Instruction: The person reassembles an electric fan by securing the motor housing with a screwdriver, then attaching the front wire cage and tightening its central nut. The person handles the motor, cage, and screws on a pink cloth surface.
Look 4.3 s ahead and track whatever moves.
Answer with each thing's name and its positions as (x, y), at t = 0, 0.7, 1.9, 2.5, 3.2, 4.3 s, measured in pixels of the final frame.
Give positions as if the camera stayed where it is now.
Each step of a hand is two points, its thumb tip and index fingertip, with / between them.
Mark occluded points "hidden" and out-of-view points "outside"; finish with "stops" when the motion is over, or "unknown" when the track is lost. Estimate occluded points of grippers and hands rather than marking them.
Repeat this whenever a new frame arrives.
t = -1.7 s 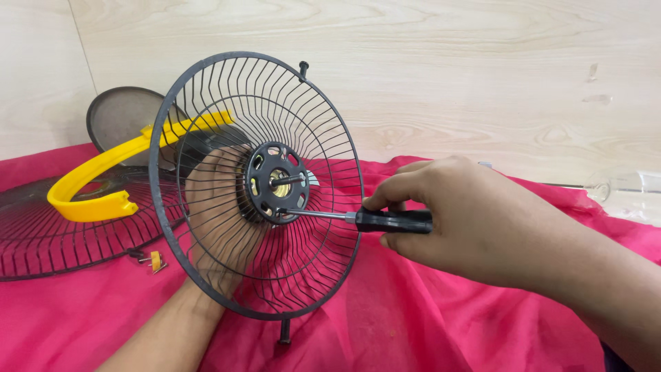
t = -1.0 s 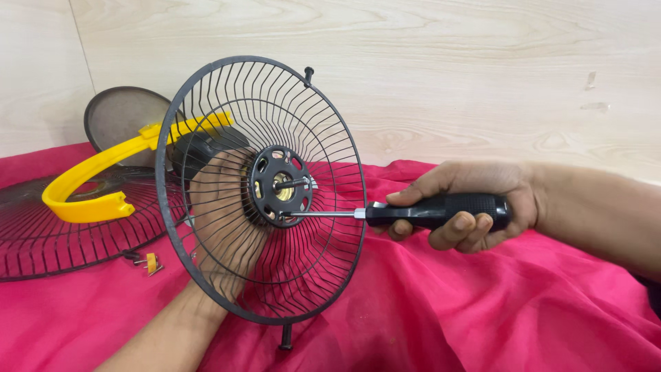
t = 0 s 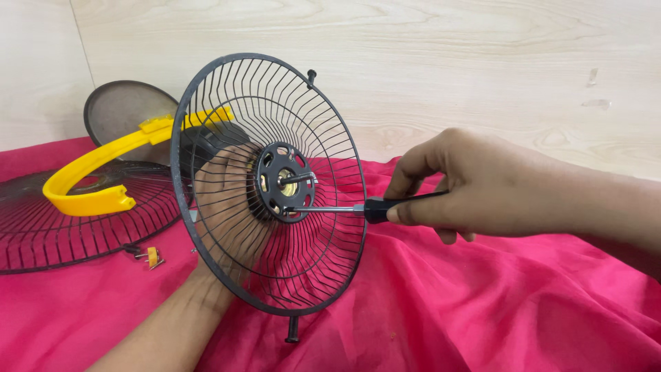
black wire fan cage with motor: (279, 184) (276, 192) (292, 202) (296, 212) (301, 212) (303, 210)
black-handled screwdriver: (380, 210) (386, 210) (368, 183) (304, 208) (313, 198) (365, 159)
left hand: (291, 190)/(266, 159) (295, 210)/(264, 166) (318, 237)/(289, 178) (323, 254)/(295, 181) (206, 240)/(207, 213) (172, 178)/(179, 193)
right hand: (397, 217)/(402, 212) (392, 227)/(390, 211) (384, 213)/(367, 184) (331, 225)/(281, 174) (332, 224)/(300, 172) (358, 180)/(350, 148)

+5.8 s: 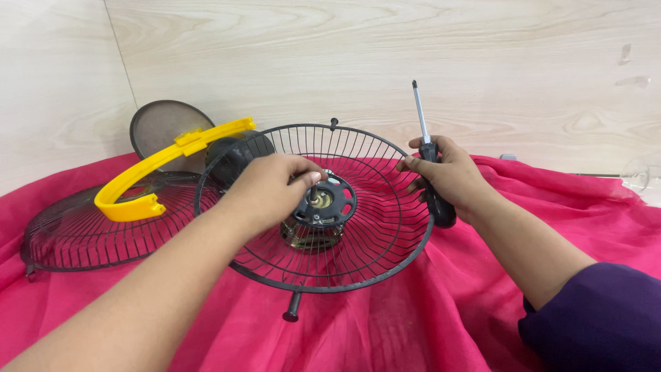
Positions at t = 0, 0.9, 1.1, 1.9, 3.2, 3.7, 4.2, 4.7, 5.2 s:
black-handled screwdriver: (429, 155) (418, 145) (414, 141) (332, 183) (418, 214) (420, 203) stops
left hand: (315, 177)/(318, 176) (229, 158)/(194, 166) (213, 172)/(170, 167) (209, 203)/(239, 199) (334, 233)/(286, 195) (343, 244)/(316, 203) (341, 235)/(329, 200) (322, 219)/(308, 193) (290, 193)/(324, 185)
right hand: (410, 160)/(413, 145) (402, 163)/(414, 148) (398, 158)/(410, 139) (308, 196)/(313, 197) (410, 223)/(384, 206) (412, 224)/(393, 195) (409, 224)/(387, 193) (412, 225)/(389, 193) (411, 227)/(402, 212)

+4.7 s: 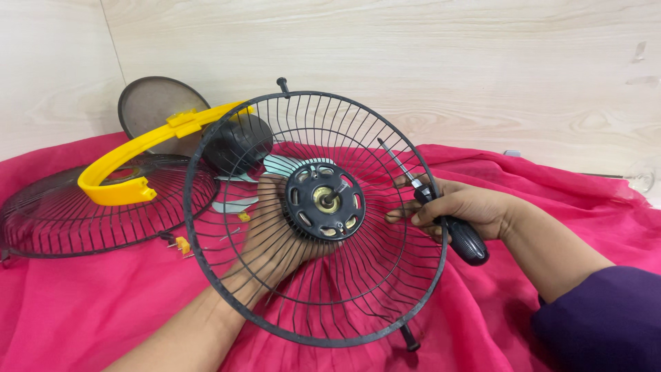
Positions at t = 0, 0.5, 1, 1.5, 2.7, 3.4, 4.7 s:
black wire fan cage with motor: (321, 207) (322, 205) (322, 207) (317, 197) stops
black-handled screwdriver: (429, 198) (429, 199) (432, 199) (433, 213) (405, 228) stops
left hand: (324, 209)/(309, 181) (292, 181)/(328, 173) (345, 241)/(305, 187) (337, 237)/(291, 185) (295, 193)/(314, 185) (310, 203)/(319, 190) (334, 219)/(323, 197)
right hand: (419, 220)/(395, 185) (417, 222)/(408, 205) (414, 197)/(400, 190) (426, 208)/(414, 199) (371, 296)/(309, 232) (373, 288)/(302, 237) (383, 297)/(296, 261)

